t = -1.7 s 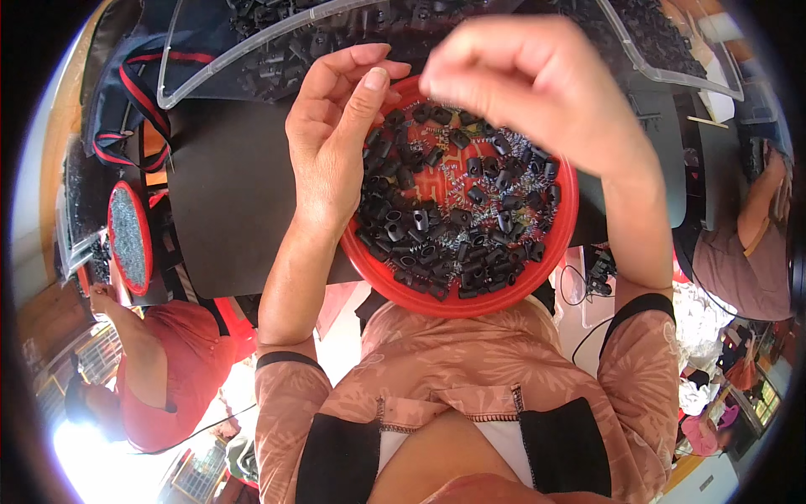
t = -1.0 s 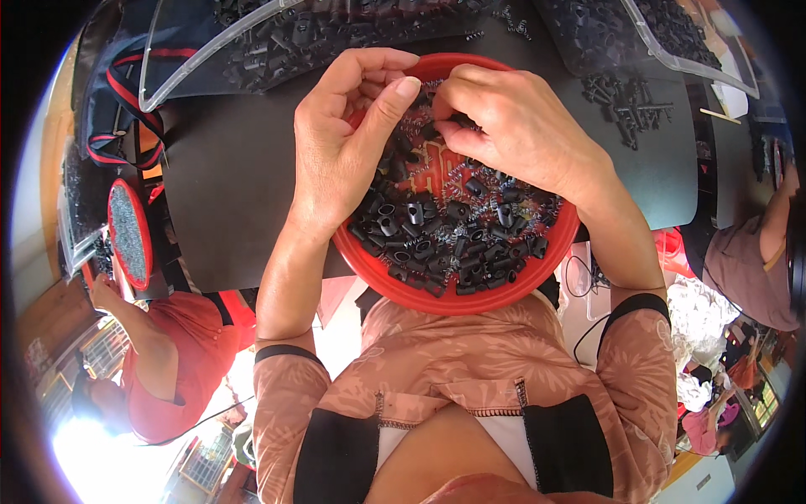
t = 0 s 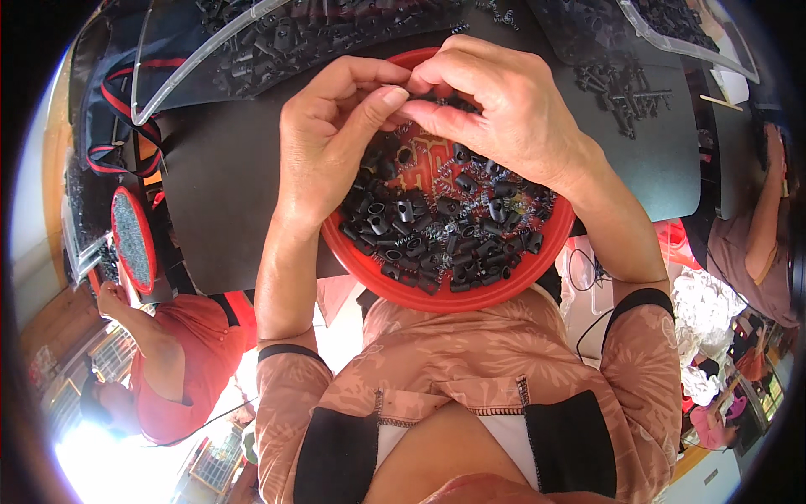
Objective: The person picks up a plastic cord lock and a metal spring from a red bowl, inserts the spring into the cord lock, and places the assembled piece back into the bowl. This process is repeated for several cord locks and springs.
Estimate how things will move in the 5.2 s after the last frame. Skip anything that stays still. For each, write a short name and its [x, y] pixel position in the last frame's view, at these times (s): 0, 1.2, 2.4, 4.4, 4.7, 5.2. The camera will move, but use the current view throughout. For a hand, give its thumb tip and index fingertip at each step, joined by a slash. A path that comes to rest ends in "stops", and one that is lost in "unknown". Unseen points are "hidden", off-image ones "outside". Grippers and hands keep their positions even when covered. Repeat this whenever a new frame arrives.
black cord lock barrel: [413, 97] [386, 83] [392, 89] [329, 50] [335, 57] [369, 72]
small metal spring: hidden [412, 86] [404, 95] [330, 45] [339, 55] [379, 73]
left hand: [404, 92]/[405, 71] [379, 86]/[390, 67] [379, 86]/[400, 73] [302, 62]/[332, 42] [309, 62]/[337, 46] [358, 72]/[370, 66]
right hand: [416, 117]/[432, 89] [430, 103]/[440, 90] [416, 95]/[411, 74] [414, 140]/[416, 130] [409, 118]/[418, 110] [404, 73]/[396, 69]

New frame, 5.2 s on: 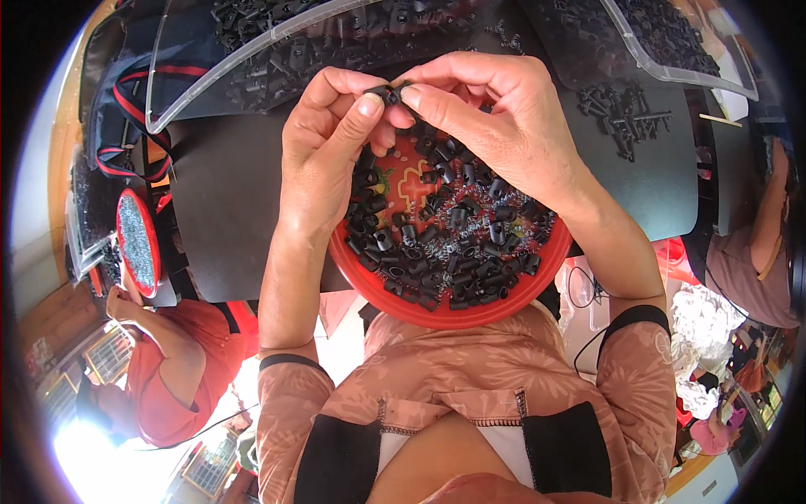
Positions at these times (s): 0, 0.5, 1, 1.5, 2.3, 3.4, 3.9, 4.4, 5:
black cord lock barrel: [380, 96] [387, 102] [394, 112] [394, 105] [409, 107] [408, 122] [419, 128] [429, 121] [439, 95]
black cord lock plunger: [403, 89] [404, 97] [407, 107] [410, 101] [420, 97] [417, 117] hidden hidden hidden
left hand: [370, 95]/[381, 89] [385, 102]/[386, 99] [392, 116]/[390, 110] [392, 108]/[393, 101] [401, 110]/[409, 107] [402, 131]/[405, 125] [414, 139]/[416, 122] [425, 129]/[430, 109] [432, 98]/[461, 87]
right hand: [414, 99]/[406, 93] [417, 106]/[411, 107] [414, 121]/[419, 125] [422, 111]/[423, 115] [428, 103]/[424, 103] [424, 125]/[428, 125] [437, 125]/[429, 141] [438, 99]/[468, 162] [444, 75]/[475, 135]

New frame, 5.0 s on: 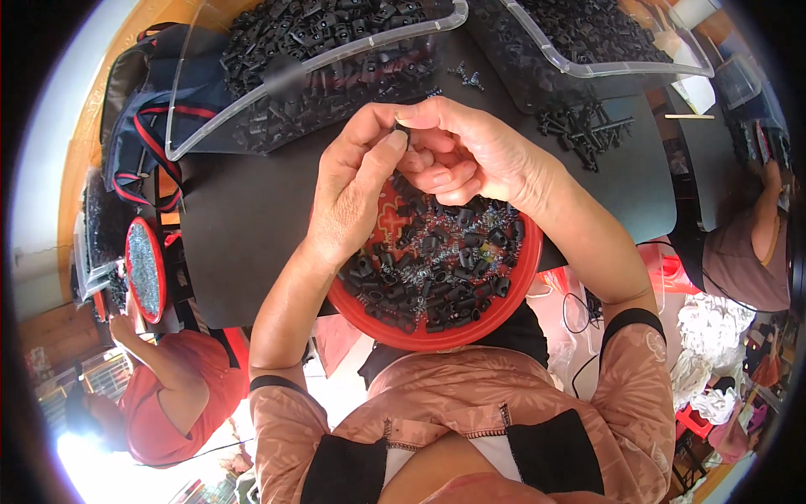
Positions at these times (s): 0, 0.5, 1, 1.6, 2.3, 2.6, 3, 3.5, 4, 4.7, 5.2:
black cord lock barrel: [402, 131] [379, 126] [381, 129] [383, 134] [387, 138] [391, 141] [388, 137] [387, 138] [386, 139] [393, 142] [407, 154]
black cord lock plunger: hidden hidden hidden [392, 125] [403, 119] [399, 124] [397, 129] [396, 130] [397, 133] [405, 139] hidden
left hand: [397, 135]/[422, 123] [387, 129]/[410, 122] [382, 133]/[401, 133] [384, 140]/[392, 128] [383, 140]/[383, 117] [388, 146]/[391, 128] [384, 138]/[385, 125] [384, 141]/[386, 132] [385, 143]/[385, 135] [393, 151]/[389, 135] [406, 165]/[400, 150]
right hand: [401, 113]/[435, 163] [382, 137]/[412, 180] [400, 138]/[390, 117] [402, 133]/[405, 119] [409, 122]/[407, 118] [407, 126]/[404, 124] [405, 134]/[403, 129] [402, 136]/[401, 131] [405, 141]/[404, 139] [407, 141]/[416, 152] [417, 157]/[428, 155]

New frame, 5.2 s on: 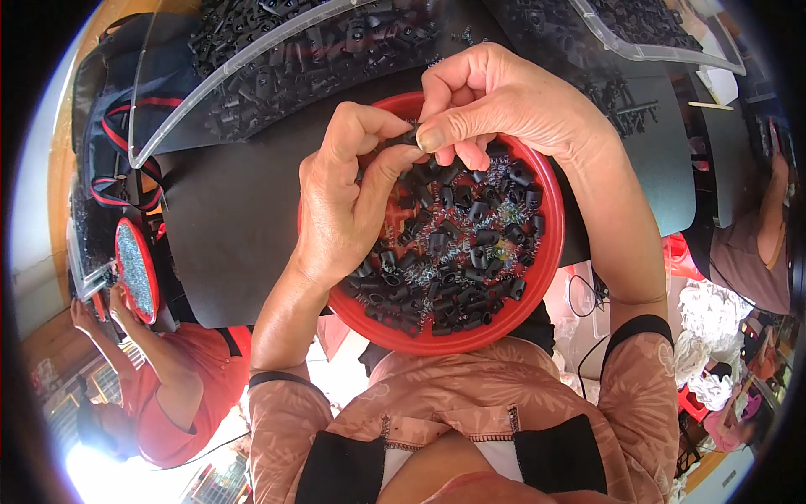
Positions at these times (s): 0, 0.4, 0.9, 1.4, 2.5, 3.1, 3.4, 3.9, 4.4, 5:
black cord lock barrel: [405, 137] [391, 140] hidden hidden hidden outside outside hidden hidden hidden
left hand: [404, 148]/[397, 132] [406, 145]/[396, 124] [407, 148]/[398, 121] [385, 142]/[394, 121] [290, 89]/[319, 32] outside unknown
right hand: [419, 142]/[431, 138] [391, 132]/[414, 185] [389, 116]/[430, 170] [373, 115]/[431, 172] [264, 41]/[365, 120] outside unknown

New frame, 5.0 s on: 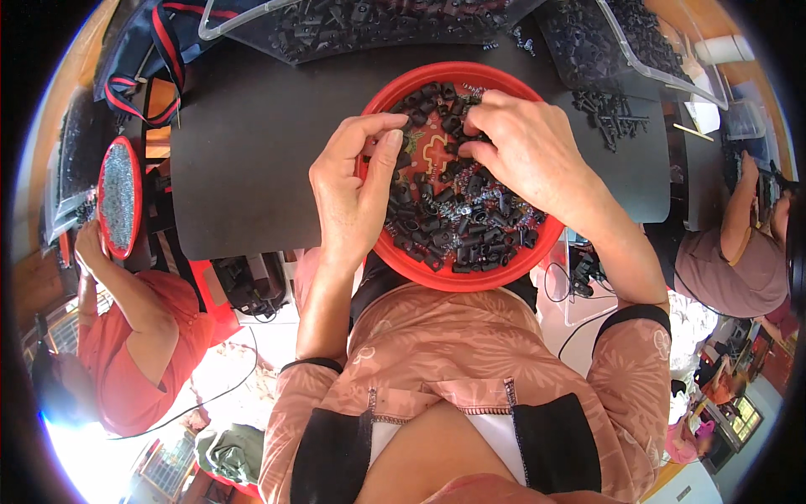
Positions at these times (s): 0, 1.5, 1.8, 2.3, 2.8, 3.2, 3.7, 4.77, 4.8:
black cord lock barrel: hidden [389, 142] [391, 142] [396, 147] [396, 154] [347, 143] [367, 143] [412, 157] [413, 158]
small metal spring: hidden hidden hidden [413, 145] [376, 141] [348, 139] [369, 139] hidden hidden
left hand: [394, 135]/[397, 122] [390, 147]/[396, 126] [390, 149]/[396, 128] [396, 153]/[396, 132] [403, 157]/[399, 148] [341, 148]/[344, 138] [363, 148]/[365, 132] [413, 160]/[408, 150] [414, 162]/[409, 152]
right hand: [474, 147]/[488, 135] [454, 158]/[456, 155] [449, 161]/[452, 157] [434, 153]/[439, 141] [413, 150]/[407, 126] [434, 142]/[425, 137] [437, 163]/[445, 158] [440, 154]/[439, 149] [440, 155]/[440, 150]

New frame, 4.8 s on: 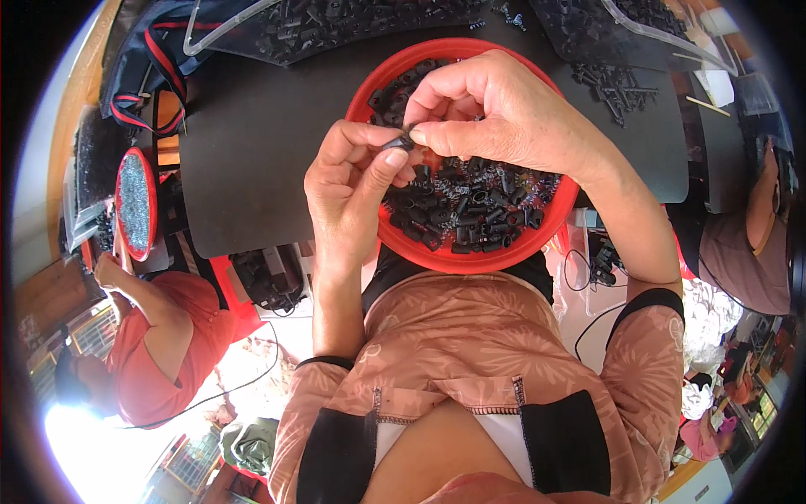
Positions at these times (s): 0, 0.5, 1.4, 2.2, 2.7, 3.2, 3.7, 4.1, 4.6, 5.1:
black cord lock barrel: [398, 144] [405, 146] [417, 155] [423, 142] [418, 42] outside hidden hidden hidden hidden
black cord lock plunger: [411, 130] [419, 134] [427, 149] [433, 140] hidden hidden hidden hidden hidden hidden
left hand: [399, 148]/[394, 138] [404, 153]/[399, 144] [414, 161]/[412, 150] [429, 147]/[421, 134] [400, 49]/[406, 26] outside unknown
right hand: [420, 137]/[424, 133] [428, 149]/[435, 141] [438, 162]/[445, 162] [436, 140]/[437, 155] [420, 2]/[472, 68] outside unknown

